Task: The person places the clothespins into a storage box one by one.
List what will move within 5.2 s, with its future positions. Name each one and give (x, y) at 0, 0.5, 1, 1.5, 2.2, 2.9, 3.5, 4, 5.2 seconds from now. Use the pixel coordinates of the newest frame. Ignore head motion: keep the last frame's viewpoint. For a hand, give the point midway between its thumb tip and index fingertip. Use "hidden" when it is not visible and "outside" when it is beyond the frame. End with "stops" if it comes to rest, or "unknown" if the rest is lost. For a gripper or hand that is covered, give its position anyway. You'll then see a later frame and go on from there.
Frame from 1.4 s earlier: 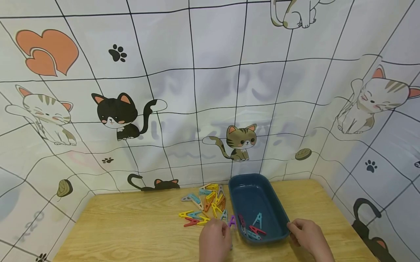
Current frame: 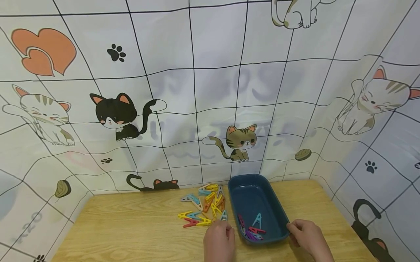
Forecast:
red clothespin: (190, 223) (190, 223) (190, 223) (191, 224) (191, 225) (193, 223) (208, 218) (229, 223) (249, 221)
left hand: (235, 232) (216, 228) (199, 225) (191, 225) (189, 232) (192, 232) (208, 229) (228, 234) (241, 234)

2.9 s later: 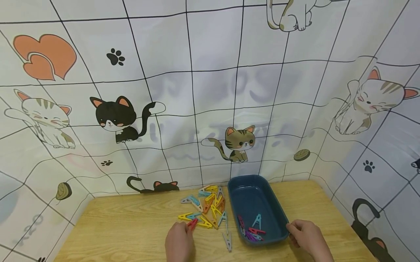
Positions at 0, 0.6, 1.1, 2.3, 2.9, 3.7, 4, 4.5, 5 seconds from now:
red clothespin: (192, 224) (207, 219) (228, 224) (249, 221) stops
gray clothespin: (228, 241) (228, 241) (228, 241) (228, 241) (228, 241) (228, 241) (228, 242) (230, 238) (229, 230)
left hand: (192, 233) (207, 230) (227, 235) (241, 234) (223, 230) (226, 234) (226, 238) (226, 243) (226, 236)

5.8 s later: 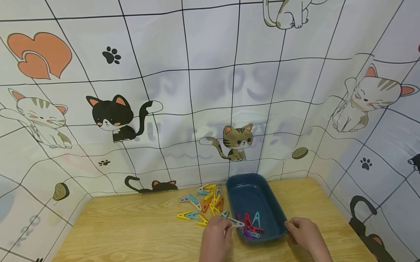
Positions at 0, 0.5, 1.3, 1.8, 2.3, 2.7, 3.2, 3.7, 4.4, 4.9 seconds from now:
gray clothespin: (236, 223) (246, 229) stops
yellow clothespin: (201, 222) (201, 222) (201, 222) (201, 222) (201, 222) (204, 223) (205, 224) (209, 219) (236, 223) (249, 231)
left hand: (235, 230) (246, 233) (217, 221) (208, 220) (202, 224) (201, 226) (201, 231) (207, 226) (233, 231) (246, 235)

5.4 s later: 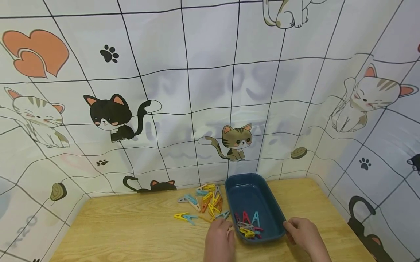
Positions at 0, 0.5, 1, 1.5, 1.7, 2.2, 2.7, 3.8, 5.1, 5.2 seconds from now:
light blue clothespin: (189, 218) (189, 218) (189, 218) (191, 218) (191, 218) (190, 218) (191, 213) (241, 220) (254, 216) (254, 216)
left hand: (236, 230) (212, 221) (194, 223) (195, 227) (195, 227) (192, 228) (191, 225) (239, 232) (204, 220) (200, 219)

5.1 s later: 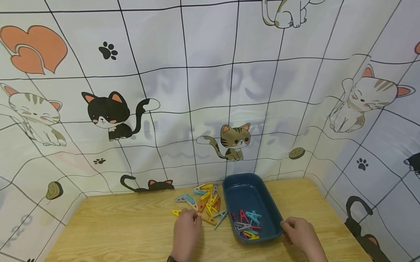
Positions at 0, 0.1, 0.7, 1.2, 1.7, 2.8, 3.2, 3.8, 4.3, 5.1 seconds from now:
yellow clothespin: (177, 213) (177, 213) (178, 213) (178, 213) (179, 213) (225, 211) (237, 217) (247, 230) (247, 220) (247, 220)
left hand: (201, 220) (198, 219) (187, 217) (187, 219) (188, 221) (230, 223) (243, 231) (246, 231) (230, 223) (217, 228)

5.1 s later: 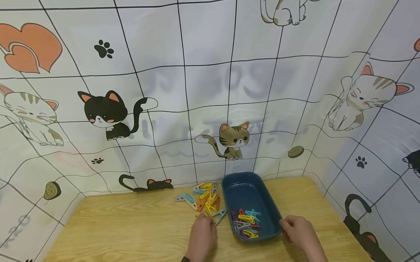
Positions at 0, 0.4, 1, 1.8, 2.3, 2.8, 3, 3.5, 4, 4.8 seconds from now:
pale gray-blue clothespin: (220, 215) (220, 215) (221, 215) (220, 211) (218, 208) (230, 209) (236, 211) (238, 217) (236, 206) (236, 206)
left hand: (216, 227) (218, 229) (220, 230) (218, 225) (218, 222) (230, 223) (235, 225) (242, 227) (229, 220) (209, 215)

